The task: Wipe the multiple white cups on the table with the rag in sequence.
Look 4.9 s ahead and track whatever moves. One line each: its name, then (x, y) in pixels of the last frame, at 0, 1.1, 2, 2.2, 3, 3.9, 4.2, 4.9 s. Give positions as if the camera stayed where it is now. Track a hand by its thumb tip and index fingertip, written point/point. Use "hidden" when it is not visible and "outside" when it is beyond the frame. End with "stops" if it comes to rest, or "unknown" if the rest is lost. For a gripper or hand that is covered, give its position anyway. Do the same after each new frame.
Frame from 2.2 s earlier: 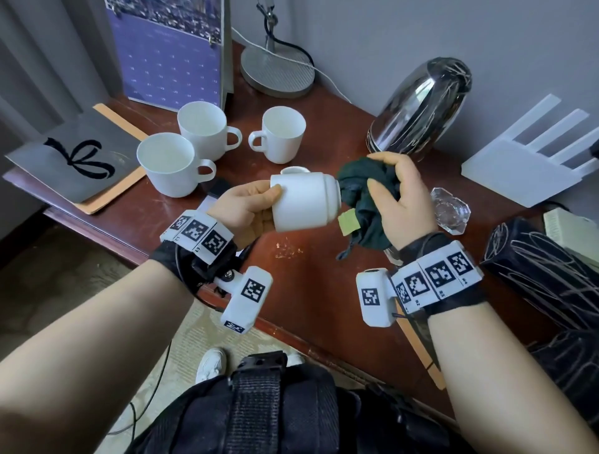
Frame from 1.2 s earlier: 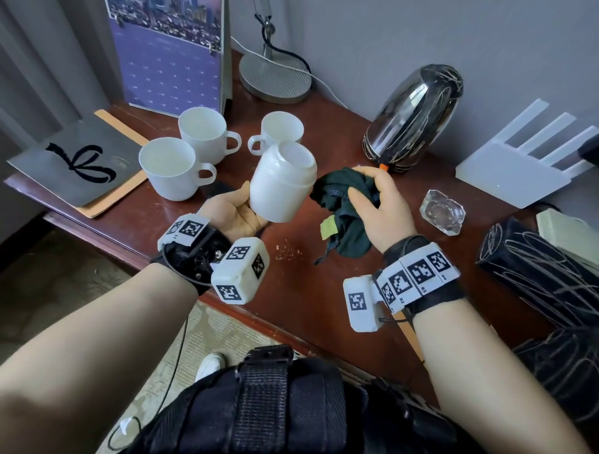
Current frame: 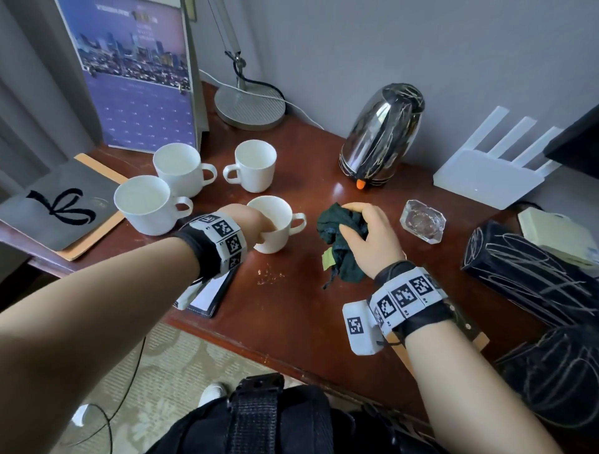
white cup: (271, 225) (281, 209) stops
white cup: (255, 166) (259, 159) (276, 140) (281, 158) (306, 167) (296, 148) (267, 134) (265, 157)
dark green rag: (340, 240) (348, 219) (342, 218) (346, 230) (330, 236) (324, 219) (346, 219) (358, 226)
left hand: (269, 231)/(253, 222) (259, 173)/(256, 168) (259, 162)/(276, 154) (274, 187)/(288, 176) (303, 169)/(322, 172) (277, 176)/(295, 160) (264, 144)/(259, 144) (263, 167)/(258, 156)
right hand: (344, 224)/(342, 206) (350, 206)/(345, 190) (343, 199)/(342, 176) (344, 211)/(344, 177) (309, 214)/(337, 144) (309, 200)/(334, 128) (337, 193)/(341, 177) (355, 200)/(353, 199)

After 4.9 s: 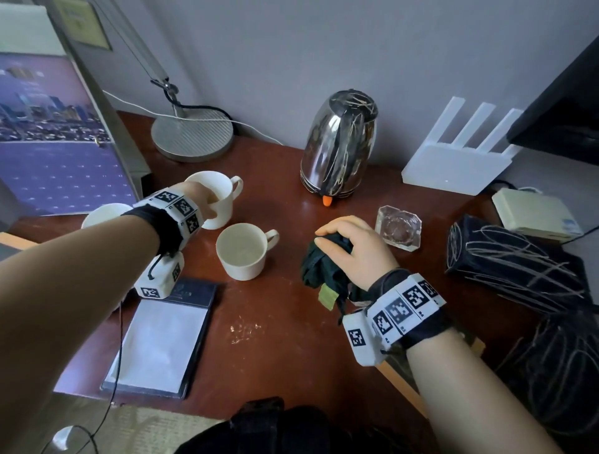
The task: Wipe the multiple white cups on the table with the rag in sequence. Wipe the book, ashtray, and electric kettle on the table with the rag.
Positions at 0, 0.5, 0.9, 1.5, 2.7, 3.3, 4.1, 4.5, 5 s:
dark green rag: (327, 268) (323, 267) (311, 276) (273, 314) (448, 408) (332, 388) outside outside outside
gray book with orange border: (402, 373) (402, 373) (402, 373) (402, 373) (383, 361) (288, 384) (283, 374) stops
left hand: (213, 212)/(206, 198) (219, 219)/(211, 211) (216, 213)/(220, 201) (256, 314)/(269, 267) (397, 417)/(392, 372) (248, 436)/(249, 372) (248, 426)/(239, 361) stops
right hand: (317, 240)/(316, 237) (316, 238)/(313, 237) (302, 246)/(299, 247) (267, 288)/(291, 265) (443, 385)/(449, 349) (328, 382)/(340, 352) (297, 449)/(274, 440) outside outside

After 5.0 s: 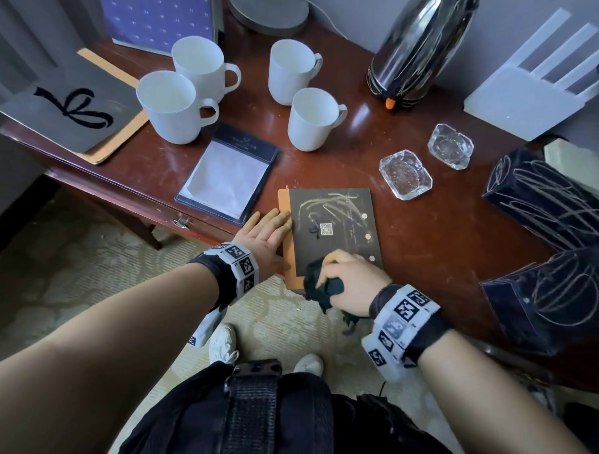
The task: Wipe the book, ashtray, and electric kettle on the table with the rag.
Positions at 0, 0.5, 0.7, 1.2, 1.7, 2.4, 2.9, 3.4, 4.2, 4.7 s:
dark green rag: (323, 286) (342, 286) (356, 248) (351, 236) (340, 226) (332, 253) (316, 233) (319, 215) (341, 205) (367, 209)
right hand: (333, 289)/(317, 286) (359, 277)/(342, 268) (365, 254)/(361, 237) (358, 246)/(356, 229) (345, 242)/(338, 227) (348, 248)/(334, 248) (336, 235)/(317, 236) (317, 224)/(314, 198) (355, 200)/(335, 186) (376, 211)/(361, 193)

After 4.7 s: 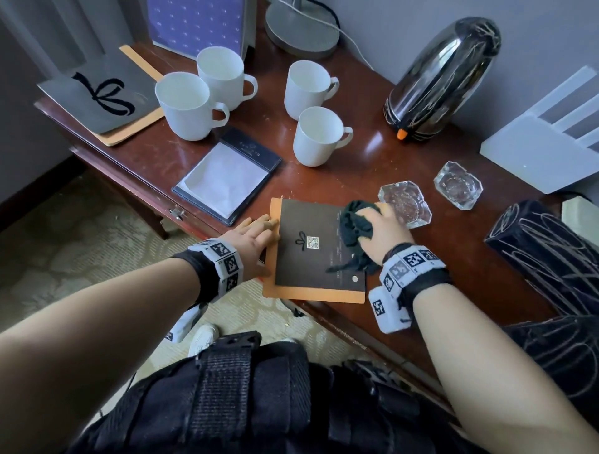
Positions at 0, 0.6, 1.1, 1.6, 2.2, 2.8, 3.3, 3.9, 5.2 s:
dark green rag: (357, 232) (362, 253) (410, 212) (452, 216) (378, 304) (451, 284) (347, 227) (306, 228) (330, 263)
gray book with orange border: (316, 250) (317, 250) (333, 236) (327, 269) (314, 266) (322, 240) (299, 237) (297, 246) (307, 236)
left hand: (272, 270)/(279, 229) (292, 305)/(303, 245) (306, 243)/(320, 231) (302, 259)/(323, 245) (261, 288)/(290, 265) (263, 252)/(259, 222) (260, 264)/(273, 218) (266, 259)/(288, 222) (270, 261)/(288, 224)
right hand: (365, 235)/(354, 215) (364, 254)/(359, 228) (411, 216)/(412, 184) (450, 221)/(458, 185) (380, 306)/(386, 278) (447, 292)/(459, 254) (348, 230)/(357, 193) (321, 232)/(303, 223) (345, 262)/(325, 256)

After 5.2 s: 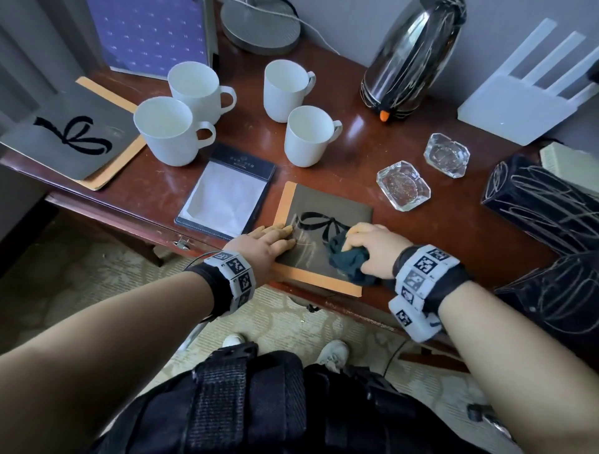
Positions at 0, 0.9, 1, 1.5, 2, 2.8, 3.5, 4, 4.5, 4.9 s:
dark green rag: (349, 259) (328, 282) (343, 251) (332, 235) (318, 220) (308, 263) (316, 242) (331, 218) (315, 242) (311, 276)
gray book with orange border: (321, 238) (321, 237) (319, 238) (314, 237) (312, 238) (321, 232) (317, 235) (312, 229) (318, 223) (319, 225)
left hand: (291, 271)/(300, 230) (293, 274)/(299, 230) (289, 273)/(297, 230) (281, 270)/(284, 235) (281, 267)/(284, 240) (274, 267)/(284, 241) (273, 265)/(283, 243) (277, 268)/(283, 244) stops
right hand: (364, 255)/(343, 253) (352, 281)/(323, 280) (365, 253)/(340, 236) (333, 251)/(320, 243) (330, 230)/(315, 226) (335, 265)/(329, 288) (332, 237)/(298, 229) (336, 210)/(323, 191) (321, 247)/(300, 229) (316, 270)/(294, 256)

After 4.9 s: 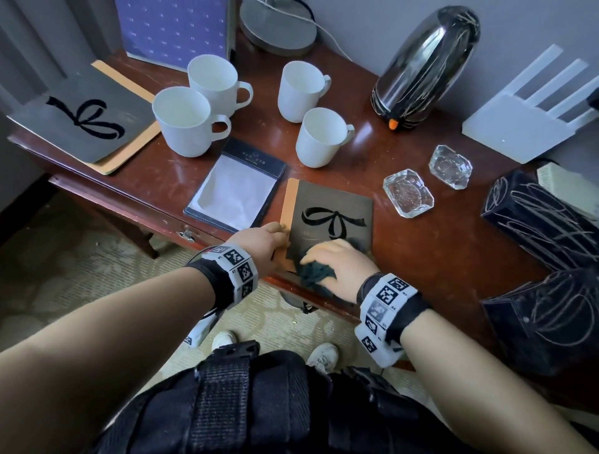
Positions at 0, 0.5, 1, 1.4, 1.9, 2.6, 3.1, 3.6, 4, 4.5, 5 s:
dark green rag: (316, 274) (420, 250) (469, 239) (471, 245) (473, 255) (451, 263) (394, 240) (433, 243) (425, 250) (431, 253) (413, 258)
clear glass ashtray: (408, 193) (408, 193) (412, 192) (411, 193) (419, 193) (404, 242) (387, 245) (407, 248) stops
left hand: (285, 264)/(291, 240) (311, 244)/(311, 222) (406, 200)/(377, 177) (400, 201)/(383, 172) (425, 222)/(394, 171) (394, 259)/(389, 207) (393, 262)/(374, 213) (400, 263)/(381, 211) (420, 274)/(388, 217) (413, 274)/(388, 219) (414, 274)/(388, 220)
right hand: (322, 269)/(301, 254) (420, 238)/(433, 225) (473, 223)/(485, 209) (466, 225)/(471, 210) (469, 237)/(475, 222) (447, 250)/(448, 232) (398, 243)/(390, 227) (429, 236)/(417, 226) (427, 241)/(411, 232) (423, 242)/(418, 230) (418, 253)/(394, 247)

